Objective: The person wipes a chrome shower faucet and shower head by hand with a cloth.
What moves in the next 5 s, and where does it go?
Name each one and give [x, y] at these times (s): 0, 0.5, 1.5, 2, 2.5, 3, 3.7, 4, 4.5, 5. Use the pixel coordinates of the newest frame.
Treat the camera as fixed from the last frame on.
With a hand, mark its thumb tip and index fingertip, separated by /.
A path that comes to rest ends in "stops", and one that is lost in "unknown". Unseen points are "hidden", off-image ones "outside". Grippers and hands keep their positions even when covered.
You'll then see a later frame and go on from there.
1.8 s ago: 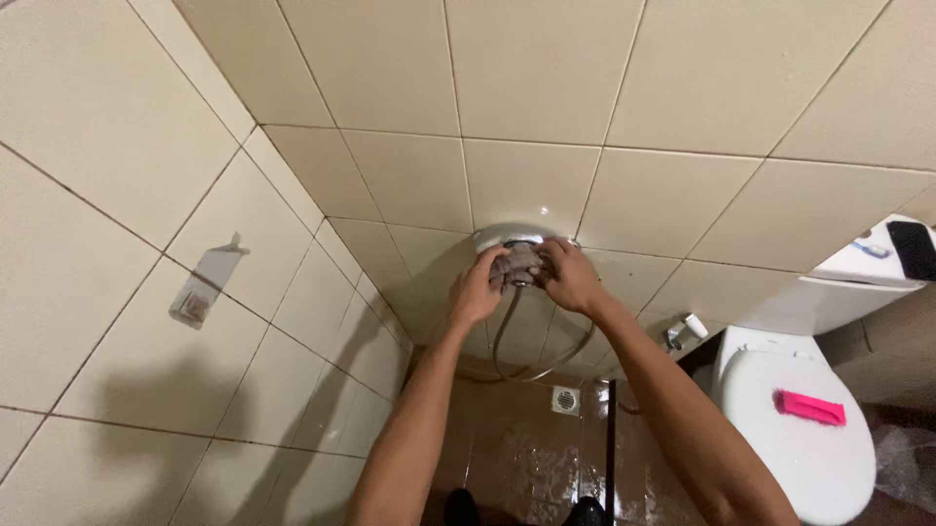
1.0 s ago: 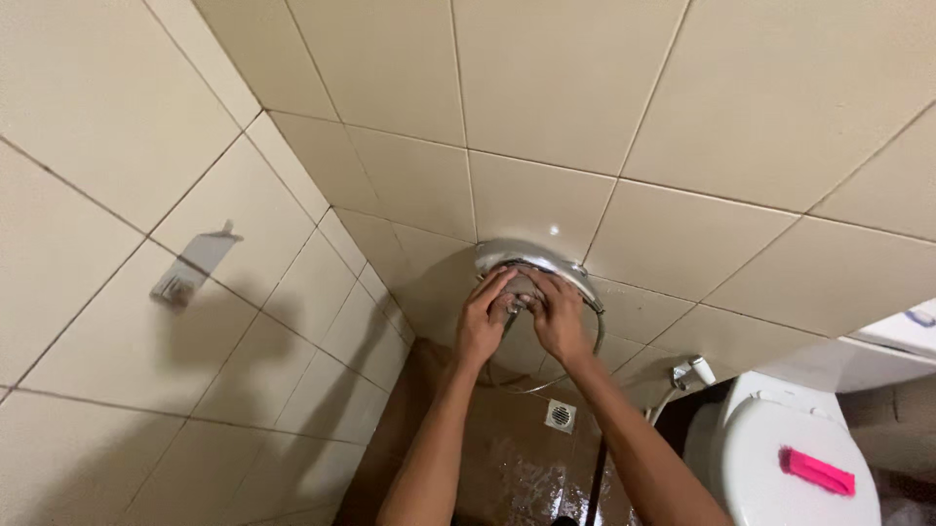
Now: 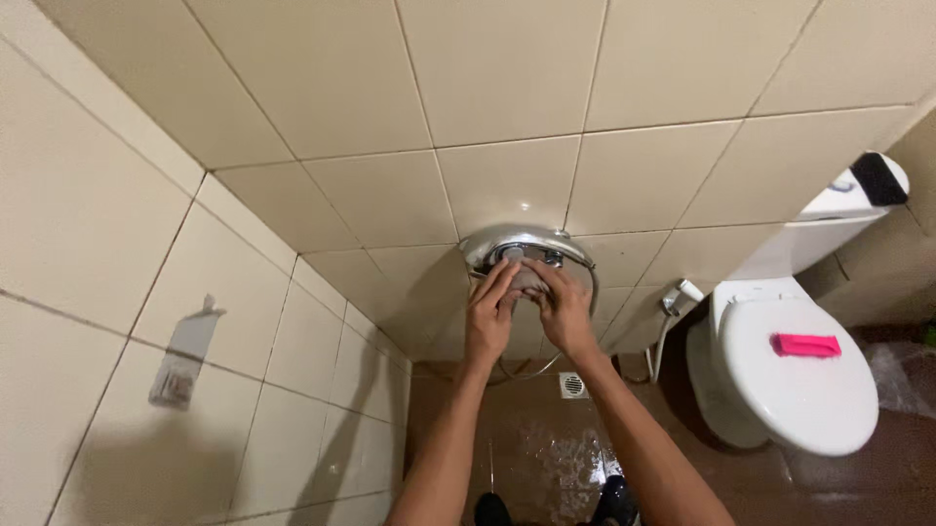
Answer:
gray and pink plaid cloth: [526, 278] [521, 299] [516, 244] [598, 265] [536, 238] [519, 253] [531, 273] stops
left hand: [516, 292]/[516, 263] [508, 310]/[512, 283] [505, 255]/[509, 226] [593, 270]/[593, 249] [510, 245]/[532, 222] [494, 271]/[508, 241] [514, 292]/[521, 260] [511, 289]/[516, 261] [523, 278]/[523, 255] [521, 286]/[521, 263]
right hand: [537, 291]/[526, 261] [533, 312]/[527, 278] [529, 250]/[521, 220] [597, 281]/[600, 256] [541, 247]/[540, 219] [528, 262]/[521, 236] [539, 282]/[536, 256] [537, 278]/[532, 255] [544, 271]/[536, 249] [544, 283]/[537, 256]

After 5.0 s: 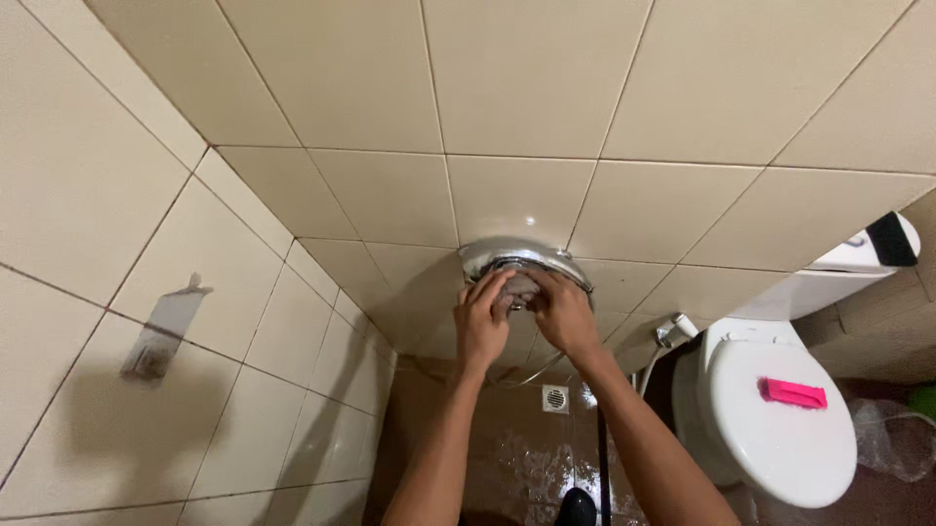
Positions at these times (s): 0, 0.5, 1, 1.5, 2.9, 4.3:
gray and pink plaid cloth: [521, 286] [519, 280] [520, 279] [515, 279] [516, 284] [491, 249]
left hand: [506, 298]/[510, 275] [508, 292]/[509, 268] [509, 286]/[509, 262] [507, 286]/[505, 264] [508, 291]/[506, 269] [481, 272]/[484, 240]
right hand: [530, 298]/[527, 269] [532, 290]/[526, 261] [530, 290]/[525, 264] [529, 289]/[519, 264] [529, 295]/[523, 270] [503, 257]/[493, 231]

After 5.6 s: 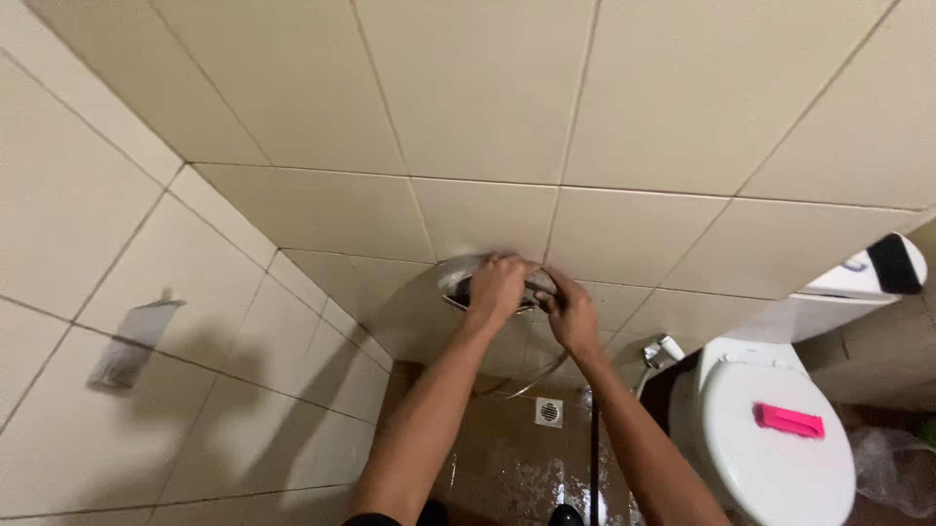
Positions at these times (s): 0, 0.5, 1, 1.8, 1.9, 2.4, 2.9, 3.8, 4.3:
gray and pink plaid cloth: [537, 285] [460, 285] [484, 292] [485, 327] [485, 329] [478, 300] [472, 287] [474, 269] [529, 289]
left hand: [519, 275]/[525, 266] [453, 302]/[446, 270] [472, 302]/[471, 272] [469, 339]/[476, 310] [474, 344]/[478, 315] [460, 301]/[450, 278] [450, 273]/[442, 276] [461, 278]/[463, 248] [523, 290]/[526, 265]
right hand: [546, 295]/[546, 265] [473, 289]/[462, 262] [487, 299]/[484, 272] [502, 336]/[502, 308] [500, 340]/[499, 311] [499, 286]/[503, 283] [489, 272]/[497, 260] [487, 278]/[477, 248] [527, 316]/[541, 268]

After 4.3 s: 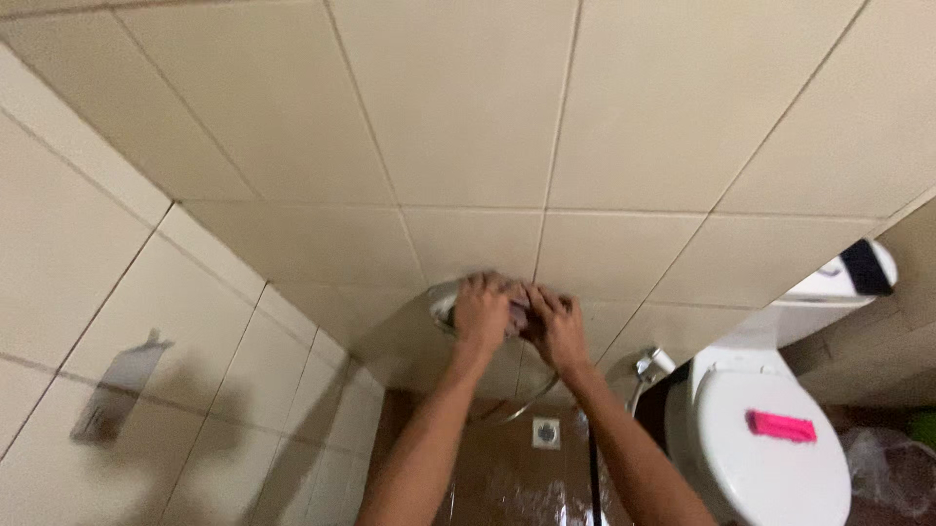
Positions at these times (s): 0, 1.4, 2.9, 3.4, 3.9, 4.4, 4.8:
gray and pink plaid cloth: [516, 305] [455, 301] [472, 371] [448, 297] [466, 285] [547, 314] [572, 332]
left hand: [511, 306]/[513, 282] [445, 316]/[433, 286] [478, 396]/[457, 345] [456, 326]/[442, 282] [456, 302]/[461, 265] [537, 315]/[544, 294] [542, 337]/[560, 315]
right hand: [517, 331]/[527, 283] [471, 310]/[465, 273] [492, 372]/[490, 344] [471, 303]/[459, 272] [480, 297]/[482, 263] [549, 335]/[559, 303] [568, 348]/[602, 315]

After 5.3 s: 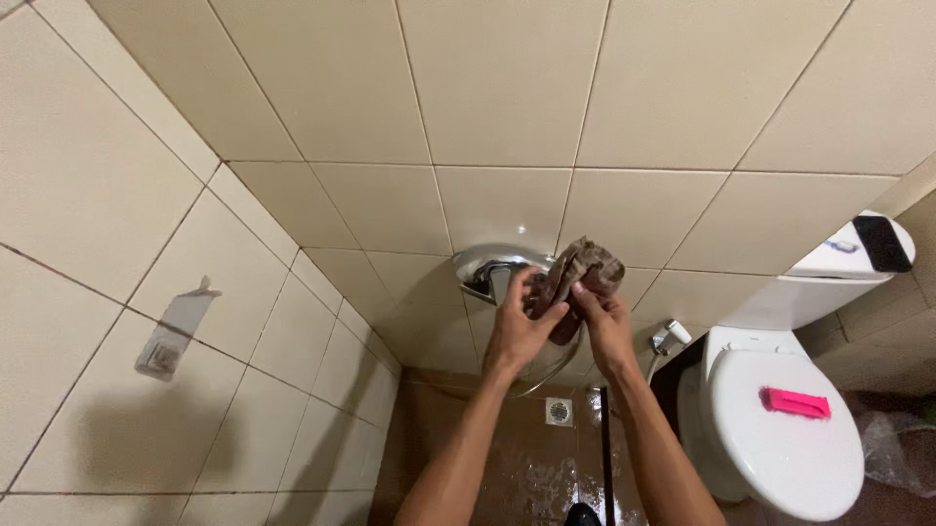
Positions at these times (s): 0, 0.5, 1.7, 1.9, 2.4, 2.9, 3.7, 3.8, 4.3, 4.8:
gray and pink plaid cloth: [575, 285] [545, 327] [490, 252] [477, 243] [479, 256] [508, 258] [570, 279] [574, 282] [504, 256] [472, 269]
left hand: [565, 310]/[542, 274] [530, 324]/[520, 294] [491, 270]/[469, 249] [481, 252]/[479, 245] [473, 283]/[468, 244] [489, 265]/[502, 242] [562, 287]/[564, 265] [568, 287]/[569, 266] [489, 254]/[502, 235] [465, 290]/[456, 257]
right hand: [580, 293]/[573, 290] [569, 306]/[560, 311] [515, 256]/[535, 215] [494, 275]/[495, 227] [488, 271]/[488, 239] [518, 263]/[513, 235] [578, 291]/[578, 264] [586, 291]/[579, 267] [514, 264]/[511, 236] [485, 274]/[474, 252]

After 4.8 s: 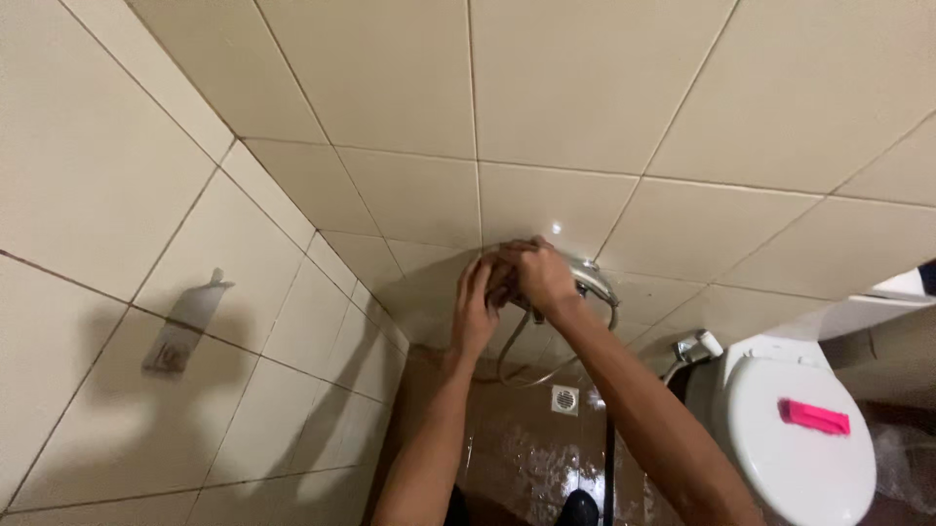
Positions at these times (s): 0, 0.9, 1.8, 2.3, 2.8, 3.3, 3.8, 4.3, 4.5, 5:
gray and pink plaid cloth: [502, 275] [549, 329] [547, 312] [530, 332] [545, 304] [547, 306] [546, 306] [539, 326] [533, 342] [553, 318]
left hand: [493, 296]/[487, 262] [536, 345]/[540, 329] [540, 339]/[541, 316] [515, 354]/[516, 335] [531, 341]/[540, 310] [524, 332]/[545, 314] [525, 329]/[543, 310] [514, 347]/[535, 320] [507, 358]/[526, 334] [557, 355]/[546, 317]
right hand: [516, 280]/[505, 255] [576, 346]/[560, 309] [566, 324]/[549, 291] [550, 339]/[540, 315] [566, 320]/[555, 288] [569, 311]/[554, 286] [566, 313]/[558, 290] [553, 326]/[549, 308] [551, 351]/[545, 330] [560, 316]/[556, 287]

